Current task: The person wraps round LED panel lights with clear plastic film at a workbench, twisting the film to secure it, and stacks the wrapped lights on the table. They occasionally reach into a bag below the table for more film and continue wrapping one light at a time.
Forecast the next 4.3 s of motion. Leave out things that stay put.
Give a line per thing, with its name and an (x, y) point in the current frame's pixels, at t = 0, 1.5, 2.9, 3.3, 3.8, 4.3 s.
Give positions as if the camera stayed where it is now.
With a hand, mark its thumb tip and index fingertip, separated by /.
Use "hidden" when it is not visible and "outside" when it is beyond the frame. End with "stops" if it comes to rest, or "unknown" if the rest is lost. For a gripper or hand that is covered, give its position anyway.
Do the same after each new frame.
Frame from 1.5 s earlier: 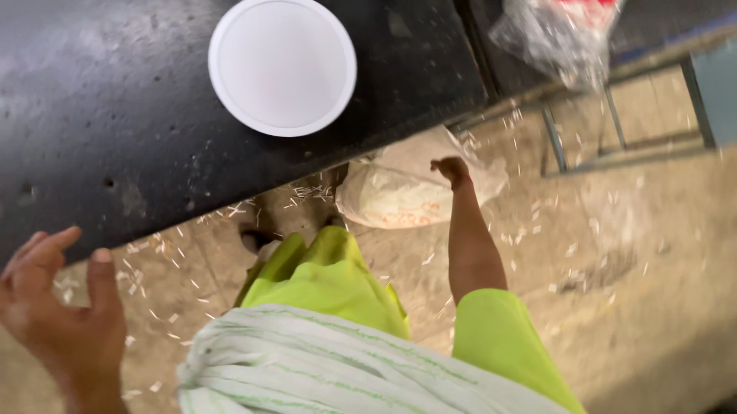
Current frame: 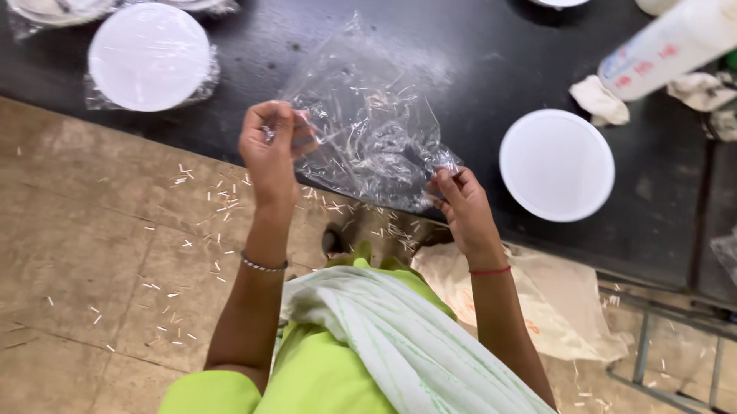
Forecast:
round white LED panel light: (556, 166) (556, 166) (556, 166) (582, 143) (460, 133) (428, 137)
clear plastic film bag: (366, 121) (314, 94) (311, 58) (313, 54) (325, 78) (314, 75)
left hand: (284, 111)/(286, 113) (352, 98)/(345, 52) (354, 94)/(375, 73) (370, 82)/(386, 55) (392, 114)/(412, 68) (398, 125)/(405, 84)
right hand: (444, 172)/(437, 170) (403, 133)/(415, 122) (472, 187)/(493, 153) (565, 160)/(569, 151) (519, 143)/(509, 134) (453, 183)/(447, 162)

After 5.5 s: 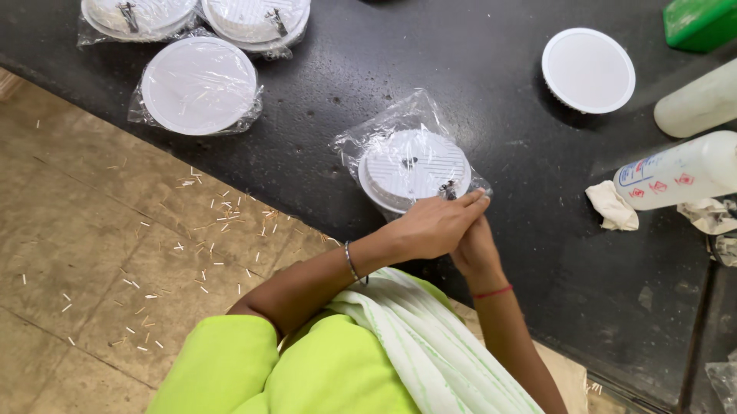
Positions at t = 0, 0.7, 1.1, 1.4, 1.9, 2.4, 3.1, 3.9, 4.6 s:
round white LED panel light: (415, 171) (406, 139) (429, 190) (422, 220) (424, 222) (416, 225) (423, 222) (422, 231) (413, 226)
clear plastic film bag: (405, 152) (404, 144) (447, 159) (435, 196) (437, 210) (427, 211) (431, 215) (429, 226) (414, 217)
left hand: (458, 226)/(488, 193) (398, 165)/(423, 149) (415, 166)/(418, 146) (417, 190)/(416, 180) (433, 167)/(441, 155) (430, 175)/(444, 158) (401, 186)/(427, 183) (467, 201)/(478, 197) (420, 178)/(414, 179)
right hand: (466, 201)/(446, 194) (440, 179)/(427, 167) (530, 172)/(529, 152) (463, 191)/(447, 181) (439, 192)/(431, 179) (445, 184)/(433, 184) (443, 188)/(432, 184) (450, 193)/(441, 193) (445, 184)/(431, 182)

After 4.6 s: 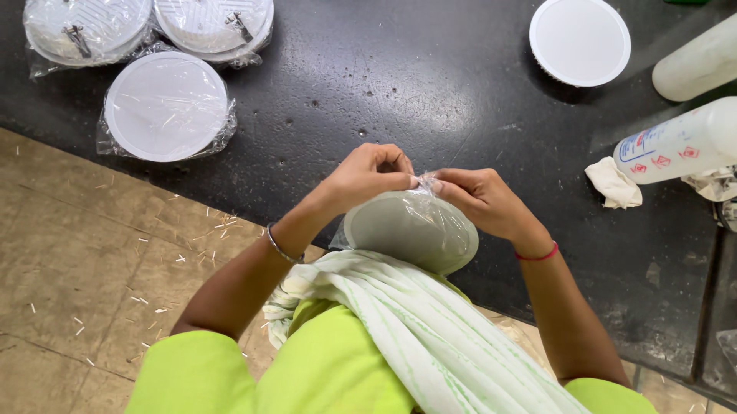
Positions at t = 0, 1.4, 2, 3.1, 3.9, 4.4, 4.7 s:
round white LED panel light: (411, 231) (146, 100) stops
clear plastic film bag: (411, 223) (139, 105) (150, 103) stops
white plastic sack with orange print: (518, 339) (518, 339) (518, 339) (528, 389) outside outside (541, 387)
left hand: (413, 180)/(407, 182) (144, 170)/(153, 161) (179, 152)/(168, 136) (474, 356)/(493, 348) (512, 400)/(512, 391) (544, 375)/(554, 365) (527, 364)/(550, 341)
right hand: (439, 185)/(424, 183) (180, 136)/(156, 131) (289, 201)/(276, 185) (466, 354)/(460, 341) (468, 405)/(462, 391) (476, 379)/(479, 376) (534, 368)/(533, 362)

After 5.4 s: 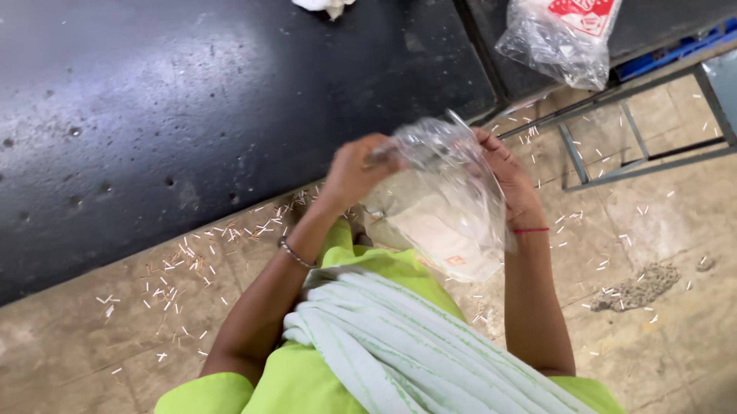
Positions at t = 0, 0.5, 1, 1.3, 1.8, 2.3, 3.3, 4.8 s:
clear plastic film bag: (449, 190) (296, 117) (295, 115) (260, 113) (105, 82) (35, 114) (147, 103) (58, 121)
white plastic sack with orange print: (443, 236) (429, 223) (433, 202) (407, 180) stops
left hand: (403, 158)/(393, 138) (257, 137)/(255, 145) (254, 146)/(250, 149) (222, 148)/(220, 147) (88, 127)/(73, 119) (66, 160)/(58, 146) (63, 120)/(71, 122) (171, 123)/(95, 97)
right hand: (477, 156)/(473, 141) (425, 255)/(421, 252) (455, 198)/(449, 188) (425, 205)/(427, 195) (176, 126)/(162, 119) (135, 97)/(105, 84) (112, 123)/(83, 48) outside

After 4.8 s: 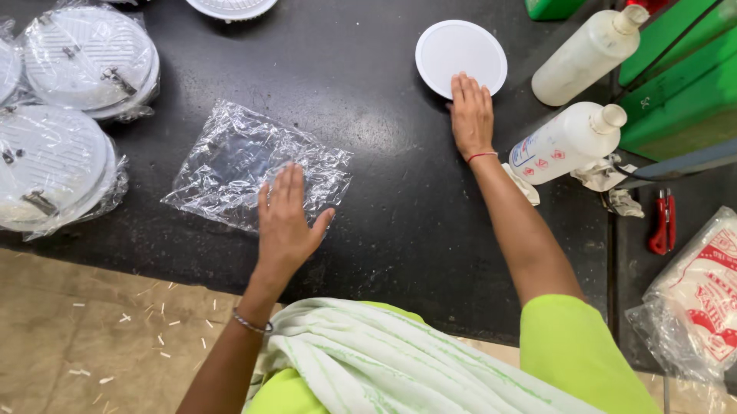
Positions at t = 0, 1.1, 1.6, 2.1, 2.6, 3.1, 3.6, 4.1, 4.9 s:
round white LED panel light: (461, 60) (380, 202) (325, 186) (286, 156) (267, 157) (316, 251) (307, 258) (305, 260) (317, 264)
clear plastic film bag: (259, 167) (260, 174) (269, 170) (288, 167) (270, 169) (320, 231) (311, 241) (308, 244) (331, 255)
left hand: (332, 210)/(296, 164) (340, 196)/(327, 171) (351, 205)/(346, 177) (291, 245)/(266, 173) (277, 183)/(276, 162) (294, 218)/(298, 204) (304, 197)/(297, 184) (293, 194)/(287, 176) (316, 243)/(319, 219)
right hand: (453, 100)/(455, 71) (429, 189)/(416, 190) (374, 197)/(363, 184) (333, 168)/(329, 154) (359, 183)/(350, 170) (348, 203)/(337, 200) (328, 214)/(329, 213) (328, 209)/(336, 210) (338, 213)/(325, 196)

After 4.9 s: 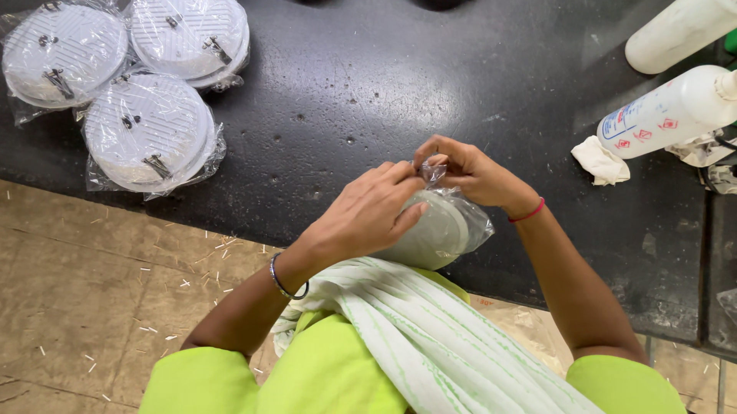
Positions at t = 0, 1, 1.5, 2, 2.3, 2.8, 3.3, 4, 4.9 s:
round white LED panel light: (417, 230) (403, 227) (398, 224) (398, 216) (352, 154) (275, 135) stops
clear plastic film bag: (435, 221) (407, 217) (397, 219) (397, 207) (352, 151) (277, 134) stops
round white LED panel light: outside outside outside outside outside outside outside (447, 155) (496, 108)
round white LED panel light: hidden hidden hidden hidden outside outside outside (409, 164) (414, 175)
left hand: (425, 208)/(423, 186) (411, 174)/(408, 165) (399, 172)/(397, 167) (392, 146)/(391, 131) (300, 126)/(284, 103) (285, 5)/outside outside (397, 132)/(398, 114) (373, 191)/(362, 172)
right hand: (430, 183)/(419, 165) (427, 187)/(416, 178) (426, 181)/(416, 168) (422, 181)/(419, 163) (404, 124)/(411, 110) (370, 153)/(368, 148) (410, 218)/(405, 211) (471, 176)/(483, 168) (485, 155)/(485, 135)

